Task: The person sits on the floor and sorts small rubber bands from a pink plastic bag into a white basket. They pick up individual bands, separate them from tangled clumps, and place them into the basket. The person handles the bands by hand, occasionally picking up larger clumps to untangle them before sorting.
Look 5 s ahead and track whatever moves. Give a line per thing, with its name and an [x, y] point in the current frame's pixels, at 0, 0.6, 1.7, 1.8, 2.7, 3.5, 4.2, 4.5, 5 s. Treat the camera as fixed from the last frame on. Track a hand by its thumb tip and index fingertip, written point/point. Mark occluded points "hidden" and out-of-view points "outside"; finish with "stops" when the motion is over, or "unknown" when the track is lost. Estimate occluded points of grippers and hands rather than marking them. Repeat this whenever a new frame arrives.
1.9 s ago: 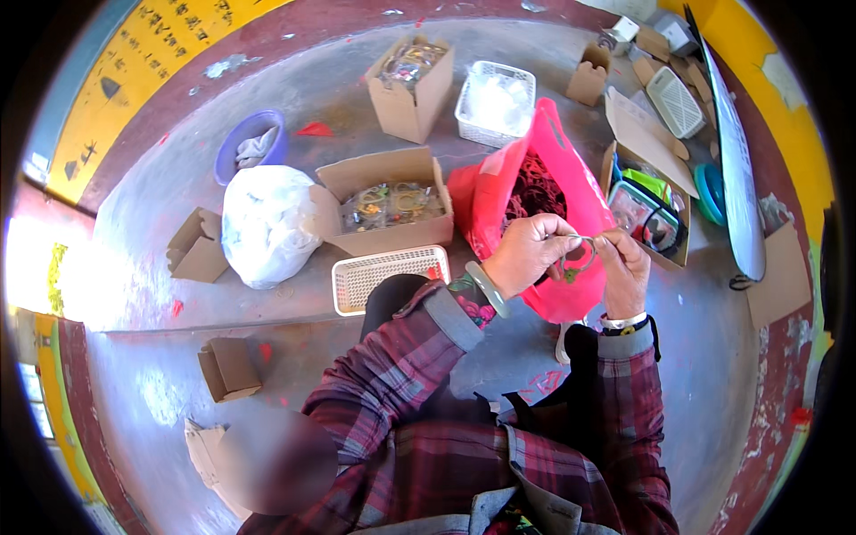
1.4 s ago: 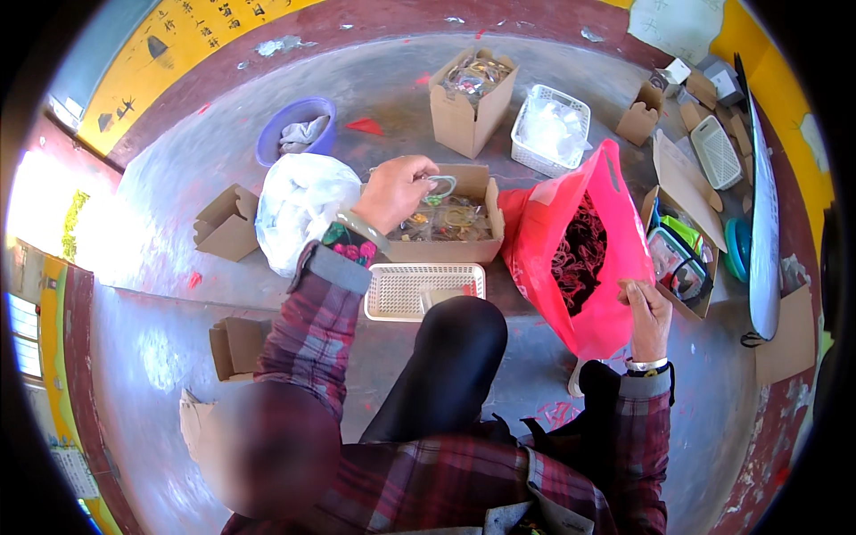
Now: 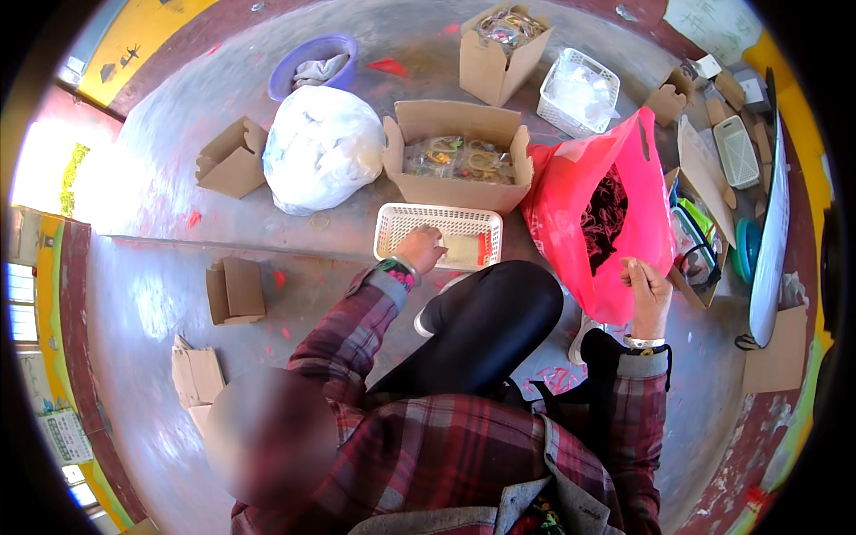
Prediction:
small clear self-seal bag: hidden hidden [461, 246] [460, 247] [559, 211] [635, 247] [629, 251] [622, 256] [636, 255]
left hand: [443, 250]/[437, 241] [454, 253]/[450, 232] [454, 237]/[449, 234] [452, 237]/[447, 236] [554, 210]/[560, 212] [631, 254]/[634, 253] [628, 250]/[628, 252] [620, 252]/[619, 250] [628, 260]/[640, 256]
right hand: [634, 262]/[625, 260] [623, 262]/[614, 262] [618, 264]/[610, 265] [617, 264]/[610, 265] [616, 266]/[605, 254] [642, 267]/[639, 264] [639, 269]/[637, 262] [654, 266]/[670, 251] [664, 262]/[641, 263]

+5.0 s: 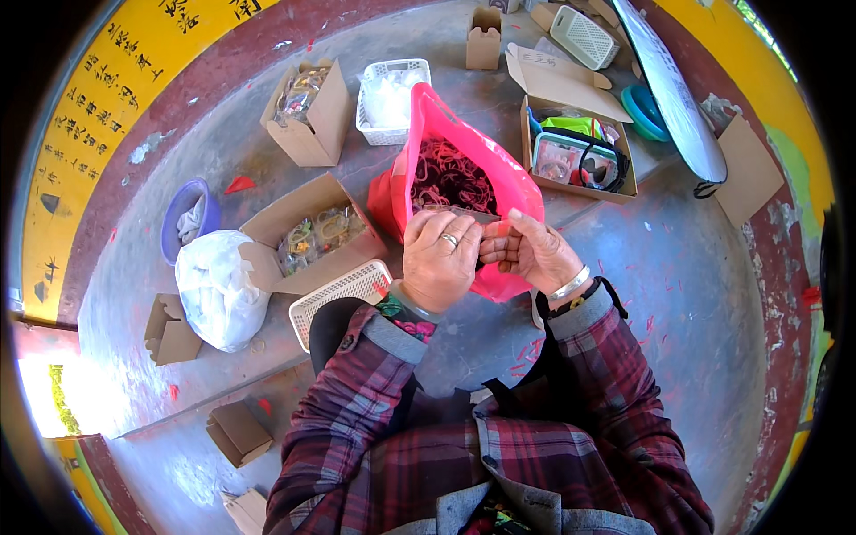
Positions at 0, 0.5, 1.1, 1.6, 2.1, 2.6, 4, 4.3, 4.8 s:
small clear self-seal bag: [479, 227] [490, 229] [493, 265] [484, 260] [487, 259] [477, 261] [470, 258] [452, 235] [411, 225]
left hand: [474, 238]/[479, 228] [489, 255]/[495, 234] [500, 275]/[510, 273] [489, 261]/[497, 261] [488, 269]/[498, 270] [482, 273]/[490, 274] [469, 263]/[472, 251] [459, 243]/[466, 226] [402, 217]/[415, 209]
right hand: [514, 212]/[494, 228] [510, 227]/[503, 233] [499, 254]/[512, 233] [498, 259]/[496, 255] [496, 257]/[496, 249] [485, 262]/[484, 257] [484, 263]/[485, 262] [471, 248]/[463, 238] [413, 239]/[392, 205]

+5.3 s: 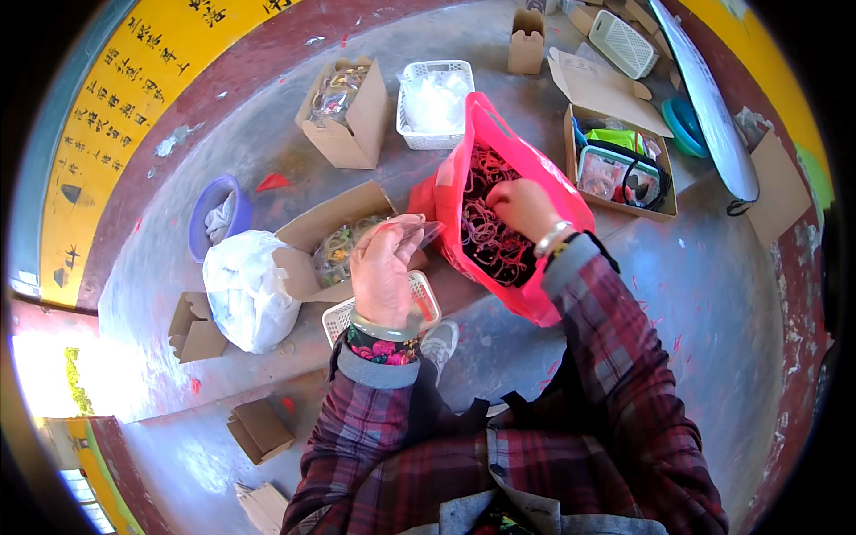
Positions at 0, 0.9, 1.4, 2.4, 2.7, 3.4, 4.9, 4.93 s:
small clear self-seal bag: [419, 235] [440, 232] [510, 265] [514, 257] [516, 256] [517, 261] [525, 263] [525, 263]
light blue cord bracelet: hidden [510, 191] [541, 249] [510, 235] [519, 227] [530, 246] stops
left hand: [392, 230]/[410, 218] [425, 229]/[445, 222] [497, 251]/[517, 254] [511, 248]/[524, 247] [511, 245]/[525, 243] [515, 249]/[525, 247] [522, 259]/[537, 247] [522, 259]/[537, 247]
right hand: [496, 204]/[488, 200] [520, 190]/[513, 181] [531, 245]/[515, 236] [518, 234]/[518, 239] [527, 220]/[522, 216] [539, 244]/[532, 241] [540, 250]/[518, 222] [540, 251]/[517, 222]

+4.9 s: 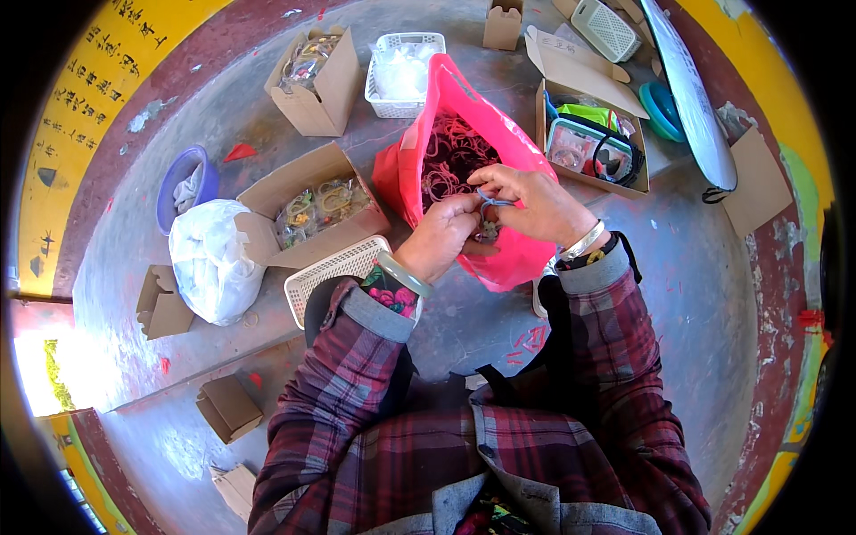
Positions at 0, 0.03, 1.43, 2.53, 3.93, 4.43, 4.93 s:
light blue cord bracelet: [492, 201] [492, 202] [486, 204] [483, 214] [488, 214] [487, 218] [480, 212]
left hand: [484, 217]/[500, 207] [484, 217]/[500, 206] [468, 202]/[471, 175] [475, 209]/[473, 172] [478, 205]/[477, 171] [483, 208]/[485, 173] [464, 192]/[465, 164]
right hand: [502, 207]/[479, 179] [502, 208]/[479, 179] [512, 210]/[480, 162] [489, 237]/[457, 176] [499, 201]/[499, 193] [497, 215]/[494, 210] [502, 206]/[487, 188]

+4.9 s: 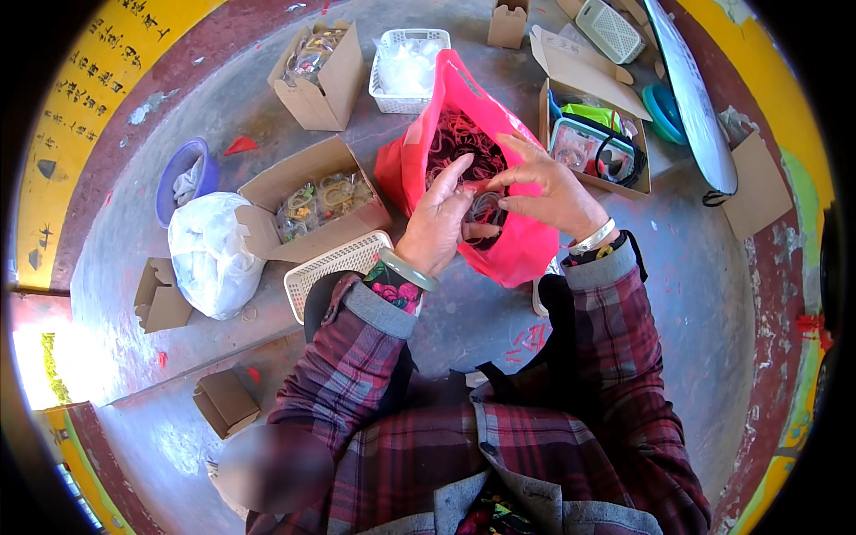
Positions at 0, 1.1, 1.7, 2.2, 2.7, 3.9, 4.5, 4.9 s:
small clear self-seal bag: [483, 214] [478, 210] [482, 207] [480, 210] [479, 206] [472, 198] [476, 198] [477, 192]
light blue cord bracelet: [484, 209] [480, 207] [482, 205] [480, 206] [477, 202] [472, 198] [478, 195] [478, 192]
left hand: [469, 188]/[469, 161] [468, 188]/[465, 154] [468, 184]/[465, 152] [462, 182]/[468, 185] [467, 180]/[474, 183] [459, 172]/[470, 177] [462, 180]/[472, 179] [457, 180]/[467, 179]
right hand: [506, 203]/[492, 184] [482, 188]/[491, 177] [489, 182]/[483, 181] [488, 182]/[484, 183] [488, 184]/[484, 178] [488, 186]/[483, 183] [490, 176]/[487, 171] [496, 171]/[491, 174]

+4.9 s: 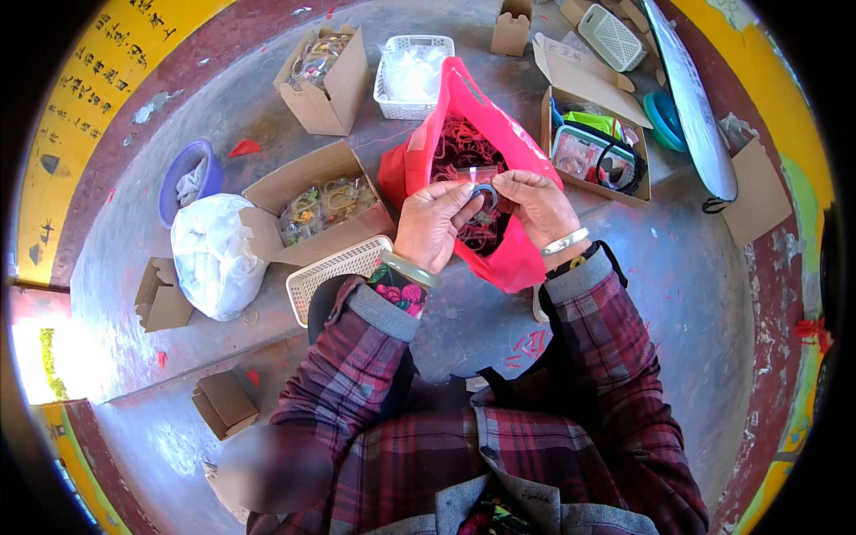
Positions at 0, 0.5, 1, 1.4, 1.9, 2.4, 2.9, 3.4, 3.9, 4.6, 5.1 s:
small clear self-seal bag: [481, 198] [482, 208] [485, 221] [488, 222] [494, 225] [493, 220] [503, 222] [531, 227] [554, 239] [526, 235] [520, 226]
light blue cord bracelet: [483, 198] [483, 206] [485, 227] hidden hidden hidden [506, 219] [532, 227] [556, 240] [529, 234] [521, 225]
left hand: [462, 186]/[472, 185] [470, 192]/[481, 190] [485, 209]/[492, 206] [488, 213]/[494, 211] [492, 215]/[499, 213] [491, 204]/[499, 197] [491, 202]/[504, 200] [521, 215]/[533, 210] [547, 239]/[552, 228] [516, 218]/[527, 213] [502, 201]/[515, 200]
right hand: [501, 177]/[496, 180] [501, 183]/[499, 177] [497, 209]/[498, 207] [501, 211]/[504, 212] [504, 211]/[507, 212] [509, 195]/[510, 195] [591, 196]/[584, 192] [599, 249]/[601, 238] [577, 250]/[581, 243] [622, 385]/[622, 390] [594, 220]/[590, 202]

